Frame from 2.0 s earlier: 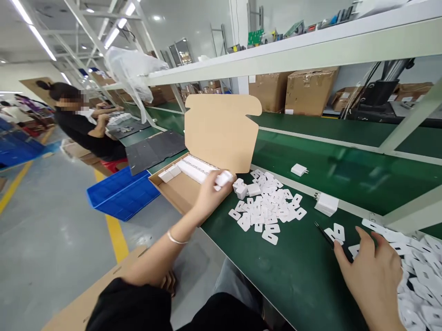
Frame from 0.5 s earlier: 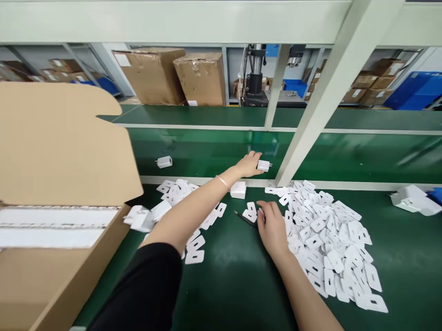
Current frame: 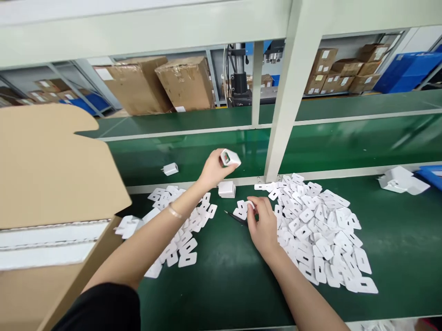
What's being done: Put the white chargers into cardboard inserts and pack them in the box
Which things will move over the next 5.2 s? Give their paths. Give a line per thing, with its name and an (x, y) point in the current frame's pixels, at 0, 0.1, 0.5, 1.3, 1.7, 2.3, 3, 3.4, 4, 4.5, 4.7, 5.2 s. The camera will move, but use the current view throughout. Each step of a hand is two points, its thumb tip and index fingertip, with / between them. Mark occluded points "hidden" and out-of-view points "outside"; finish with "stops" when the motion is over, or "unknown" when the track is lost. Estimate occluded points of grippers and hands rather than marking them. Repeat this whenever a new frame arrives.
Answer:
white charger: (231, 158) (216, 175) (205, 228) (204, 235) (207, 233) (213, 227) (215, 224) (216, 227) (215, 227) stops
white slotted cover plate: (250, 205) (245, 205) (225, 220) (213, 233) (215, 232) (218, 229) (220, 227) (220, 229) (220, 228) (218, 229) (218, 230) (215, 235)
left hand: (235, 165)/(231, 156) (223, 180)/(217, 171) (218, 225)/(211, 213) (209, 234)/(218, 224) (213, 233)/(220, 223) (215, 227)/(224, 217) (218, 229)/(223, 220) (212, 226)/(223, 220) (213, 224)/(221, 219) (211, 225)/(219, 219) (210, 230)/(220, 219) (204, 230)/(217, 221)
right hand: (251, 205)/(245, 201) (248, 206)/(246, 204) (228, 218)/(231, 215) (216, 228)/(218, 221) (217, 225)/(214, 223) (221, 225)/(220, 219) (221, 222)/(220, 211) (218, 224)/(221, 219) (219, 223)/(220, 220) (214, 231)/(219, 220) (214, 232)/(218, 220) (214, 234)/(218, 217)

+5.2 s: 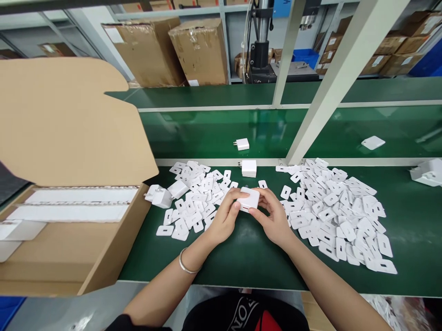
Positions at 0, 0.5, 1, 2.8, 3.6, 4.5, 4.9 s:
white charger: (249, 199) (235, 192) (12, 220) outside stops
white charger: (249, 173) (249, 173) (249, 173) (249, 173) (249, 178) (255, 197) (250, 203)
white slotted cover plate: hidden hidden hidden (276, 190) (274, 185) (266, 192) (251, 202)
left hand: (238, 203)/(248, 196) (240, 193)/(235, 185) (26, 226)/(7, 218) (192, 188)/(190, 183) (249, 184)/(253, 174) (248, 200)/(258, 192) (243, 198)/(252, 202)
right hand: (248, 207)/(249, 192) (250, 212)/(251, 187) (273, 188)/(274, 181) (277, 190)/(278, 184) (273, 187)/(273, 184) (268, 194)/(264, 191) (252, 206)/(248, 199)

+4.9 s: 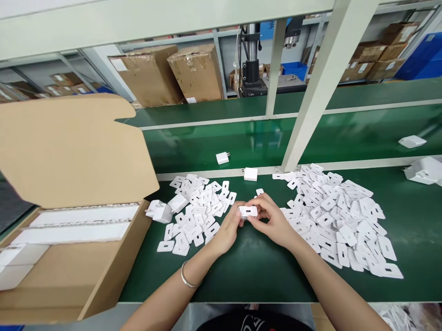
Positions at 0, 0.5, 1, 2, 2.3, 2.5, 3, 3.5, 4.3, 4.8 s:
white charger: (247, 212) (243, 214) (245, 218) (237, 205) (240, 207) (240, 208) stops
white slotted cover plate: (248, 211) (242, 216) (243, 218) (236, 208) (239, 209) (239, 210) stops
white charger: (222, 158) (222, 158) (252, 152) (250, 166) stops
left hand: (240, 207)/(250, 211) (236, 212)/(247, 208) (239, 214)/(246, 211) (229, 204)/(240, 196) (235, 205)/(246, 200) (235, 206)/(246, 203) (234, 207)/(247, 199) (236, 213)/(245, 198) (231, 208)/(246, 206) (237, 212)/(247, 204)
right hand: (249, 215)/(244, 208) (256, 188)/(250, 181) (255, 156)/(251, 149) (237, 200)/(235, 199) (242, 202)/(240, 200) (246, 200)/(240, 203) (244, 203)/(241, 204) (238, 209)/(239, 201) stops

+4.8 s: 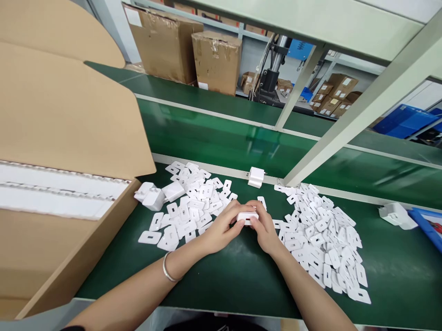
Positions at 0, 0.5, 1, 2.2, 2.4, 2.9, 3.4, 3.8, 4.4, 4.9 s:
white charger: (247, 217) (244, 215) (232, 201) outside outside stops
white charger: hidden hidden hidden hidden (170, 142) (194, 146) (211, 149) (240, 199) (246, 207) (233, 201)
white slotted cover plate: hidden hidden hidden (263, 201) (258, 203) (263, 200) (263, 199) (257, 210) (259, 203) (261, 201)
left hand: (245, 219)/(255, 212) (241, 212)/(249, 214) (236, 204)/(231, 193) outside outside (203, 160)/(206, 147) (216, 156)/(211, 148) (242, 203)/(239, 189) (246, 209)/(243, 187) (235, 206)/(227, 177)
right hand: (249, 214)/(244, 210) (245, 214)/(243, 207) (244, 217)/(246, 194) (256, 199)/(258, 194) (257, 202)/(256, 196) (265, 205)/(265, 197) (266, 203)/(265, 201) (258, 215)/(259, 208) (259, 210)/(257, 204) (260, 206)/(260, 201)

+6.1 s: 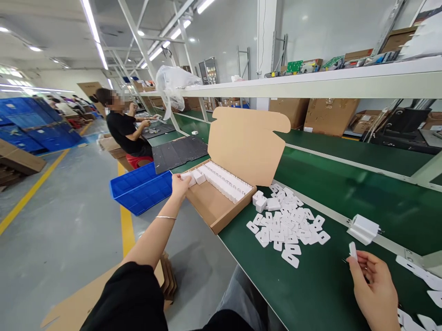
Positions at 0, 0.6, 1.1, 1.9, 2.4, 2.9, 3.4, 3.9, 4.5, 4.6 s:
white charger: (360, 234) (360, 234) (360, 234) (360, 234) (360, 234) (358, 256) (389, 258) stops
white charger: (365, 227) (365, 227) (365, 227) (365, 227) (368, 235) (341, 240) (348, 256) (347, 259) (352, 262) (347, 261)
white slotted cover plate: (353, 251) (347, 251) (352, 253) (360, 255) (414, 277) (394, 269) (369, 266) (361, 266) (350, 262) (344, 261)
left hand: (192, 176)/(188, 174) (195, 182)/(191, 177) (196, 183)/(190, 179) (239, 172)/(240, 167) (363, 251)/(381, 229) (339, 247)/(345, 230) (346, 263)/(345, 236) (343, 264)/(355, 248) (348, 265)/(354, 256) (339, 251)/(344, 254)

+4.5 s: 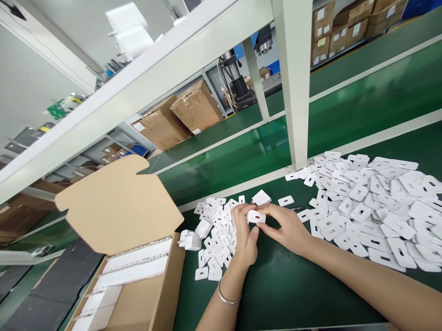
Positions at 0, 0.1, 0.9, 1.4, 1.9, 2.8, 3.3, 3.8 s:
white charger: (256, 217) (253, 220) (257, 211) (258, 213) (255, 214) (255, 210) (259, 210) (258, 207)
left hand: (255, 223)/(257, 209) (246, 218)/(253, 213) (250, 217)/(254, 204) (251, 219)/(253, 204) (246, 219)/(253, 207) (246, 215)/(252, 204) (242, 209)/(250, 197) (248, 215)/(250, 196)
right hand: (259, 222)/(257, 216) (257, 225)/(255, 217) (256, 217)/(259, 206) (258, 216)/(259, 209) (257, 220)/(257, 209) (258, 217)/(255, 204) (267, 216)/(254, 202) (260, 216)/(259, 197)

